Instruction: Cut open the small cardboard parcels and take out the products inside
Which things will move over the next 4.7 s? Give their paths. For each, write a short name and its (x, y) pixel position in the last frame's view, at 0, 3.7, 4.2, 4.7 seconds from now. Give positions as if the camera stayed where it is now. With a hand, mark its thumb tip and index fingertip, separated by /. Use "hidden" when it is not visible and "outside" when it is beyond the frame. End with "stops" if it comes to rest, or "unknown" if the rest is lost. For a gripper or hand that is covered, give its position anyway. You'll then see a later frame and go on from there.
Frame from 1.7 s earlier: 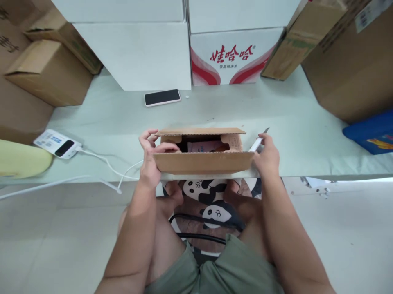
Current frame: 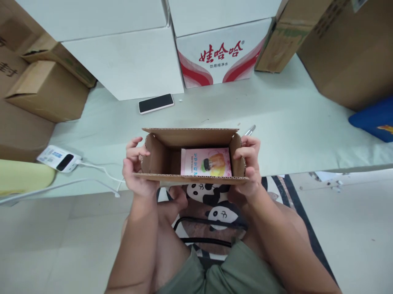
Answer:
brown cardboard parcel: (192, 155) (250, 149) (192, 136) (126, 117)
pink product box: (206, 163) (193, 187) hidden hidden
left hand: (123, 158)/(146, 161) (172, 229)/(163, 185) (125, 207)/(139, 184) (81, 159)/(103, 166)
right hand: (250, 169)/(230, 160) (174, 208)/(196, 154) unknown

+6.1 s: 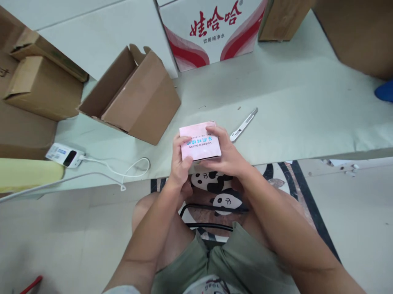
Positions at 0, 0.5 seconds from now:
pink product box: (200, 143) (193, 150)
right hand: (198, 168)/(203, 129) (197, 143)/(203, 121)

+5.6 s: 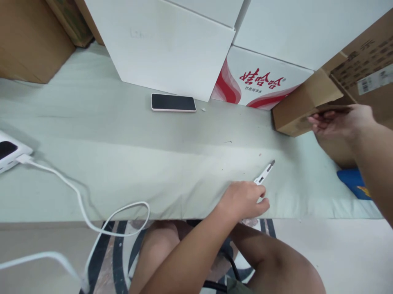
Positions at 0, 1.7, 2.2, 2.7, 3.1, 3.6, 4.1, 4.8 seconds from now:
brown cardboard parcel: (304, 103) hidden hidden (296, 113) stops
brown cardboard parcel: (34, 41) outside outside (118, 106) (265, 172) (270, 188) (287, 201) (284, 237)
right hand: (344, 98)/(318, 113) outside (49, 88)/(40, 52) unknown

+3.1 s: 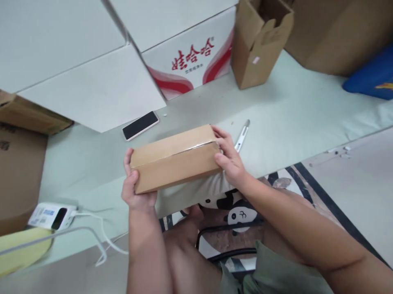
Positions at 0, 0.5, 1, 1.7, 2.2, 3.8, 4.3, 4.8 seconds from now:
white utility knife: (242, 136) (242, 136) (242, 136) (242, 136) (242, 136) (361, 160) (290, 161) (262, 172)
brown cardboard parcel: (176, 158) (201, 164) (225, 167) (230, 198) (224, 199) (242, 184) (241, 186) (242, 188)
left hand: (135, 171)/(130, 152) (154, 178)/(155, 161) (177, 190)/(166, 167) (180, 224)/(161, 177) (172, 215)/(164, 180) (209, 193)/(194, 168) (208, 198)/(194, 170) (208, 197)/(194, 170)
right hand: (212, 156)/(204, 146) (210, 159)/(204, 150) (241, 179)/(229, 165) (264, 176)/(245, 168) (263, 171)/(241, 157) (350, 196)/(320, 174) (282, 182)/(252, 181) (227, 196)/(229, 196)

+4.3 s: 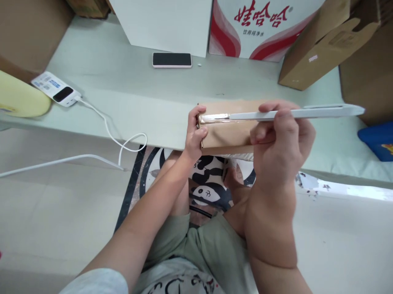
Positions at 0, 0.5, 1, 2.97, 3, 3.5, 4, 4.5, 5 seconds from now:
white utility knife: (292, 114) (261, 120) (268, 116) (364, 131) (370, 132) (382, 140) (295, 129) (290, 127) (287, 128)
right hand: (285, 104)/(256, 115) (231, 115)/(229, 124) (246, 108)/(240, 119) (343, 121)/(332, 124) (345, 122)/(333, 125) (325, 116)/(318, 116) (284, 126)/(284, 121) (280, 127)/(278, 120) (278, 127)/(275, 119)

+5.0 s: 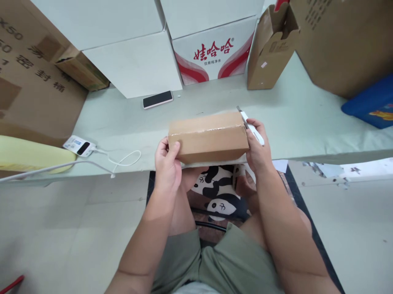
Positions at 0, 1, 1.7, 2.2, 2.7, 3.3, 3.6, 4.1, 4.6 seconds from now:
white utility knife: (252, 128) (313, 141) (246, 149) (254, 144) (278, 138) (265, 123) (259, 121) stops
brown cardboard parcel: (208, 138) hidden (215, 150) (215, 150) (217, 144) (214, 132) (214, 138) (213, 139) (209, 137)
right hand: (244, 129)/(245, 122) (298, 134)/(300, 135) (221, 150)/(219, 156) (231, 147)/(231, 154) (254, 137)/(251, 143) (253, 135)/(253, 123) (245, 129)/(239, 132) (256, 136)/(232, 144) (257, 136)/(242, 141)

